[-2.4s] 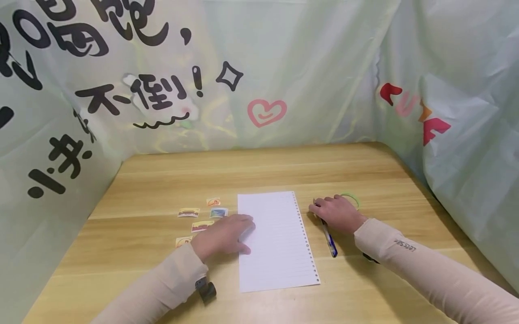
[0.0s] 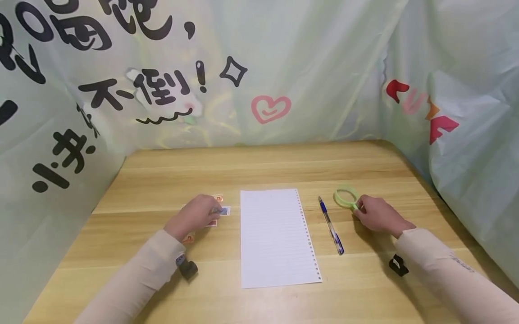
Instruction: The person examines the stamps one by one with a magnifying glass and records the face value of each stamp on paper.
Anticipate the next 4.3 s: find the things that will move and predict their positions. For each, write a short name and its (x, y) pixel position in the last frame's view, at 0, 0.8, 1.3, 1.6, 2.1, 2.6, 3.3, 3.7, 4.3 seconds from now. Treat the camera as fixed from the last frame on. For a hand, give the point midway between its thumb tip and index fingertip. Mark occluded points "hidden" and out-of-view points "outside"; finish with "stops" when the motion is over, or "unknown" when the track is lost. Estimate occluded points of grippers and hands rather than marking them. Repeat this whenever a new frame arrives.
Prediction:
green magnifying glass: (347, 200) (288, 187) (254, 194) (239, 201) (231, 208) (231, 207) (244, 196) (261, 185) (314, 189)
left hand: (223, 217) (223, 215) (224, 214) (224, 214) (222, 216) (221, 216) (222, 214) (223, 214) (242, 214)
right hand: (362, 212) (304, 199) (271, 204) (258, 209) (252, 212) (252, 212) (263, 204) (280, 198) (332, 203)

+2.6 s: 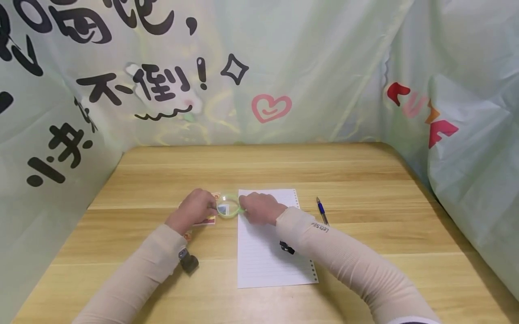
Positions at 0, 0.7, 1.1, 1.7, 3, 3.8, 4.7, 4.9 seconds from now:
green magnifying glass: (230, 206) (244, 195) (263, 185) (318, 188) (346, 209) stops
left hand: (219, 215) (220, 214) (221, 214) (240, 213) (248, 225) stops
right hand: (250, 212) (261, 204) (279, 198) (330, 204) (360, 224) (334, 215) (322, 207) (318, 208)

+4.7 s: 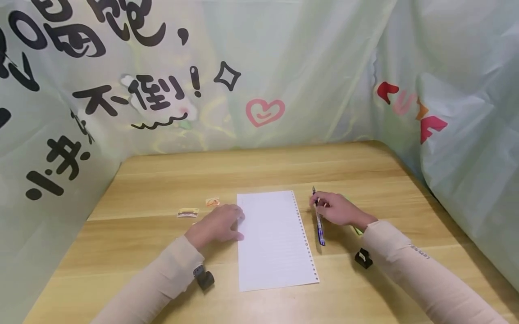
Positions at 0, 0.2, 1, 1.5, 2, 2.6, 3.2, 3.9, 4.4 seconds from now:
blue ballpoint pen: (319, 218) (307, 209) (305, 191) (286, 189) (267, 196) stops
right hand: (318, 207) (314, 207) (289, 191) (269, 195) (254, 202) (251, 207) (252, 208) (254, 205) (256, 205)

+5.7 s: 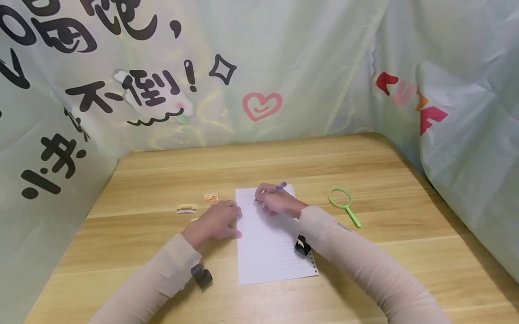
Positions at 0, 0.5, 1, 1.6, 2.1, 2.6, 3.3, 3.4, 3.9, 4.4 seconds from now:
blue ballpoint pen: (272, 191) (289, 189) (302, 194) (312, 205) (316, 217) (316, 222) (312, 223) (313, 223) (313, 218) (313, 218)
right hand: (261, 198) (277, 193) (293, 193) (308, 195) (315, 200) (314, 199) (314, 203) (315, 203) (320, 202) (336, 198)

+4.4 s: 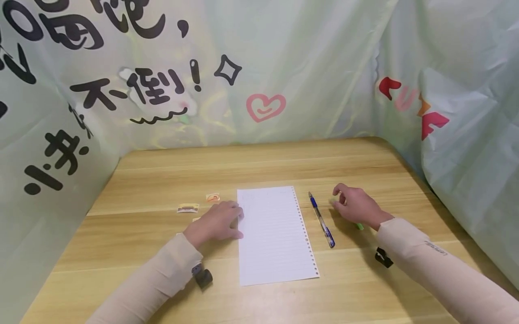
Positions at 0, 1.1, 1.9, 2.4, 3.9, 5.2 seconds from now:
green magnifying glass: (347, 209) (345, 204) (341, 195) (321, 183) (234, 188) (219, 193)
left hand: (246, 229) (246, 228) (239, 216) (224, 211) (213, 220) (215, 219)
right hand: (338, 200) (356, 219) (353, 209) (333, 197) (248, 198) (233, 202)

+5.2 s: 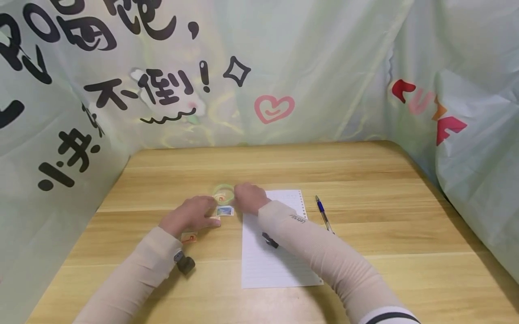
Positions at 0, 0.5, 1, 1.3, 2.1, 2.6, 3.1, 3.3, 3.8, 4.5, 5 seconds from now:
blue ballpoint pen: (325, 218) (325, 218) (325, 218) (325, 218) (325, 218) (325, 218) (325, 218) (325, 218) (325, 218) (325, 218) (327, 229)
green magnifying glass: (225, 194) (235, 186) (262, 182) (282, 181) (328, 182) (340, 194) (344, 201) stops
left hand: (220, 221) (218, 222) (220, 219) (220, 219) (223, 216) (239, 218) (247, 234) stops
right hand: (239, 203) (249, 197) (277, 196) (295, 193) (340, 195) (353, 207) (357, 216) (357, 217) (354, 214) (335, 213) (329, 215)

